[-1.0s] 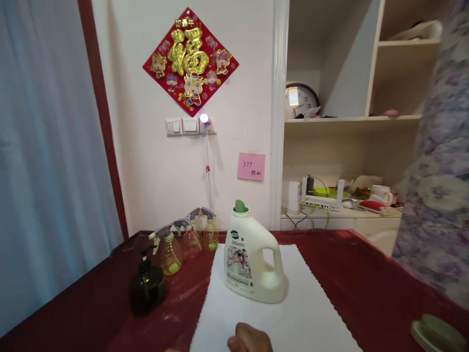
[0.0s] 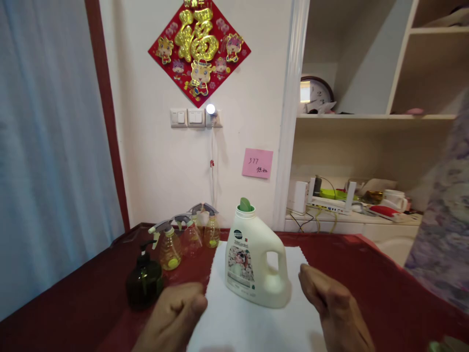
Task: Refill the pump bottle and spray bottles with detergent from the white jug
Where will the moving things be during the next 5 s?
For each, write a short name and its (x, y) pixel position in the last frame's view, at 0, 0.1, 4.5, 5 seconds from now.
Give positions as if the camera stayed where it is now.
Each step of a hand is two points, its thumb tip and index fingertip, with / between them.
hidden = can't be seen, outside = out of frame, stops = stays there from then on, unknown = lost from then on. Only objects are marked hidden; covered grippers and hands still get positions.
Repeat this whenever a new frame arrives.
dark green round bottle: (144, 284) (144, 284) (148, 280) (220, 307)
black pump head with tube: (144, 254) (144, 254) (142, 254) (238, 295)
white detergent jug: (254, 258) (254, 258) hidden (298, 246)
right hand: (341, 290)/(327, 311) (341, 262)/(324, 286) unknown

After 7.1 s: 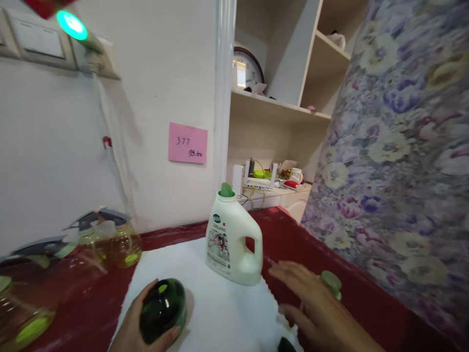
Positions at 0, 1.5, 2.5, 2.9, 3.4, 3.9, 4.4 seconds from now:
white detergent jug: (232, 240) (217, 265) (219, 268) (218, 268) (219, 266) (217, 266) (214, 267)
left hand: (175, 314)/(156, 283) (162, 330)/(146, 291) (165, 329)/(148, 288) stops
right hand: (285, 302)/(268, 273) (228, 273)/(223, 245) (214, 282)/(211, 255) (213, 282)/(209, 256) (214, 281)/(210, 255) (212, 281)/(209, 253) (210, 283)/(207, 255)

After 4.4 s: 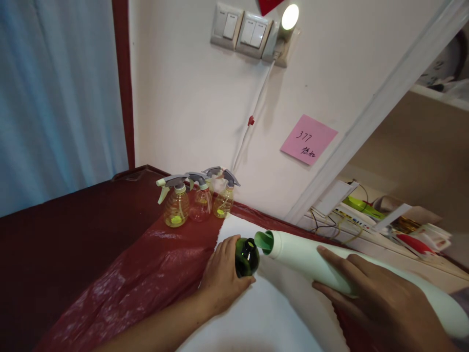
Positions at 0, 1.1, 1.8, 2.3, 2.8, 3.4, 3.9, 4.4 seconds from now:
right hand: (329, 282)/(324, 253) (329, 283)/(324, 253) (331, 283)/(326, 253) (333, 281)/(326, 252) (333, 283)/(327, 251) (334, 280)/(327, 250) (336, 282)/(330, 252) (338, 282)/(331, 251)

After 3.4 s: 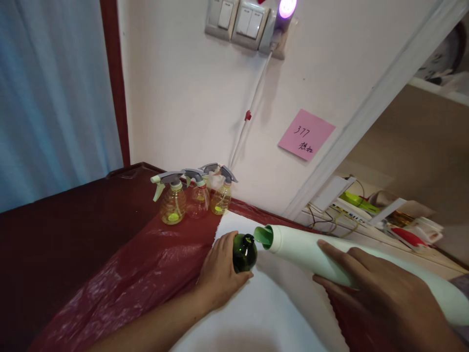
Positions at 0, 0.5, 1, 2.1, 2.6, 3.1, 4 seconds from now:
right hand: (330, 274)/(324, 245) (332, 276)/(327, 246) (335, 276)/(328, 246) (337, 277)/(331, 248) (338, 275)/(331, 247) (345, 277)/(335, 249) (338, 278)/(332, 247)

